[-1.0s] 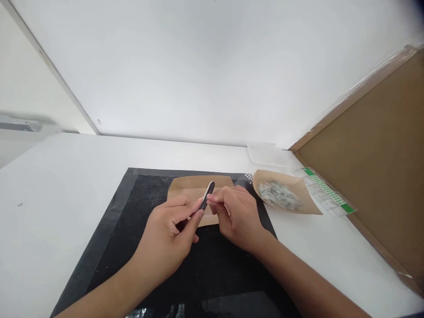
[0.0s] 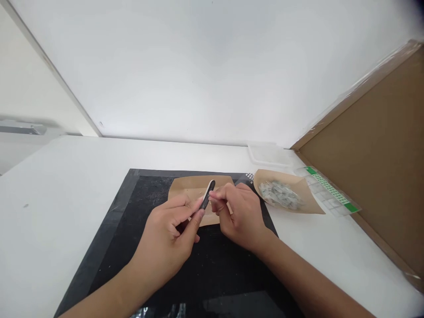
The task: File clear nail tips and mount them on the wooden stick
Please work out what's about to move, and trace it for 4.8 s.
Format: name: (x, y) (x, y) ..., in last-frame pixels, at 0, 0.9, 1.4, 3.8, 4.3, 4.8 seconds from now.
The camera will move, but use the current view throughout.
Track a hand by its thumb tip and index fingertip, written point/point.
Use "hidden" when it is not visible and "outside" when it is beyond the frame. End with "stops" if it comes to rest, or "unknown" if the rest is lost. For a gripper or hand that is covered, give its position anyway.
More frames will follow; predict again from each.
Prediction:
black curved nail file: (203, 205) (203, 205) (204, 204) (210, 222) (207, 227) (211, 218)
right hand: (215, 197)/(216, 206) (215, 194)/(215, 204) (216, 199)/(214, 205) (226, 202)/(233, 215) (220, 206)/(227, 219) (220, 206)/(224, 219)

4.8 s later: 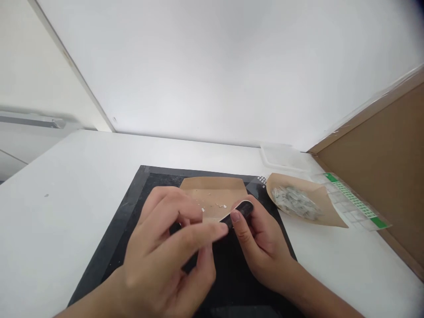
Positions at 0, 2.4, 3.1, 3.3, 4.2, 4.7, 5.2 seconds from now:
black curved nail file: (224, 224) (223, 225) (231, 219) (232, 217) (222, 204) (224, 210) (223, 208)
clear nail tip: hidden hidden hidden hidden (255, 199) (237, 200) (226, 207)
left hand: (211, 240)/(229, 241) (200, 239)/(211, 253) (207, 210)/(219, 213) (220, 227)/(230, 218) (218, 210)/(224, 211) (224, 215)/(227, 221) (220, 214)/(227, 225)
right hand: (234, 213)/(238, 226) (233, 216)/(240, 227) (254, 200)/(255, 214) (254, 198)/(254, 212) (260, 202)/(258, 198) (244, 207)/(238, 208) (237, 209)/(235, 221)

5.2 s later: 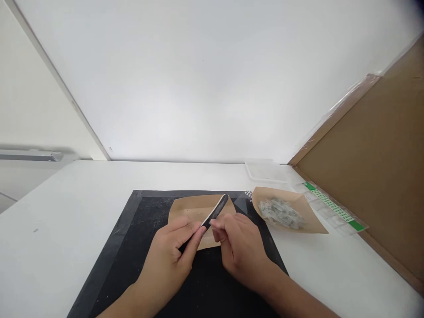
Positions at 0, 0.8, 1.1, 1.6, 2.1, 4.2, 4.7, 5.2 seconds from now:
clear nail tip: (211, 223) (212, 221) (212, 220) (216, 215) (214, 217) hidden (218, 220) (218, 217)
left hand: (204, 229)/(211, 240) (204, 230)/(210, 238) (205, 229)/(211, 237) (205, 230)/(212, 231) (204, 231)/(208, 240) unknown
right hand: (221, 224)/(219, 236) (221, 222)/(217, 226) (221, 222)/(218, 228) (221, 220)/(217, 217) (218, 223)/(216, 220) unknown

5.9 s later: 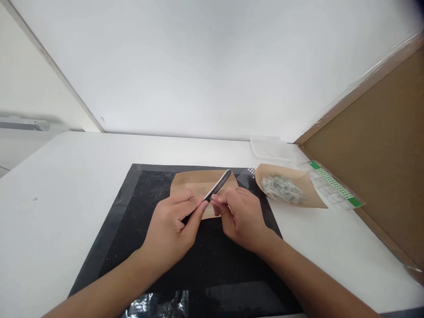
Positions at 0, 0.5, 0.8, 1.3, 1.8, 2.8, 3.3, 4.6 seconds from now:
clear nail tip: (212, 198) (211, 195) (214, 195) (215, 190) (213, 196) (216, 187) (218, 184) hidden
left hand: (206, 203)/(208, 217) (206, 204)/(207, 218) (206, 204)/(207, 220) (206, 204)/(207, 218) (205, 203)/(208, 218) (206, 203)/(207, 217) (204, 206)/(207, 218) (205, 206)/(212, 205)
right hand: (218, 195)/(220, 207) (218, 193)/(222, 206) (218, 193)/(222, 204) (220, 192)/(222, 204) (216, 195)/(218, 206) (217, 193)/(220, 202) (220, 188)/(222, 197) (284, 167)/(285, 169)

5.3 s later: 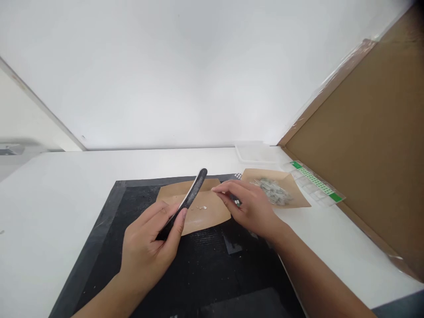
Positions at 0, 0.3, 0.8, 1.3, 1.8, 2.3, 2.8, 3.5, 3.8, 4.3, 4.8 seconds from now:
black curved nail file: (187, 203) (181, 198) (178, 195) (181, 196) (181, 197) stops
left hand: (182, 212)/(186, 209) (176, 207)/(181, 204) (173, 205)/(176, 200) (174, 206)/(178, 202) (175, 207)/(177, 203) (176, 207)/(179, 204) (176, 207)/(178, 206) (176, 207)/(179, 206) stops
right hand: (221, 194)/(215, 192) (218, 196)/(211, 193) (255, 177)/(257, 179) (255, 191)/(253, 189) (257, 184)/(254, 184) (263, 182)/(261, 176) (266, 182)/(262, 173) (263, 176)/(258, 178) (262, 177)/(257, 178) (263, 175)/(255, 176) (262, 180)/(260, 179)

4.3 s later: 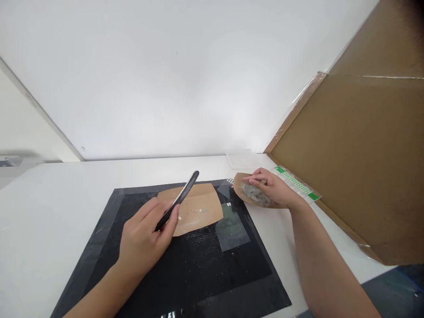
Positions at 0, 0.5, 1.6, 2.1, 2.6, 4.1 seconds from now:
black curved nail file: (180, 200) (180, 200) (183, 202) (191, 213) (191, 213) (188, 209)
clear nail tip: hidden hidden (232, 184) (202, 202) (202, 199) (198, 197)
left hand: (174, 207)/(177, 206) (175, 208)/(178, 207) (179, 210)/(181, 209) (192, 219)/(198, 213) (190, 220)/(200, 215) (184, 217)/(192, 217)
right hand: (250, 178)/(244, 180) (250, 182)/(249, 182) (234, 183)/(234, 186) (206, 204)/(203, 205) (204, 199)/(210, 212) (200, 199)/(204, 210)

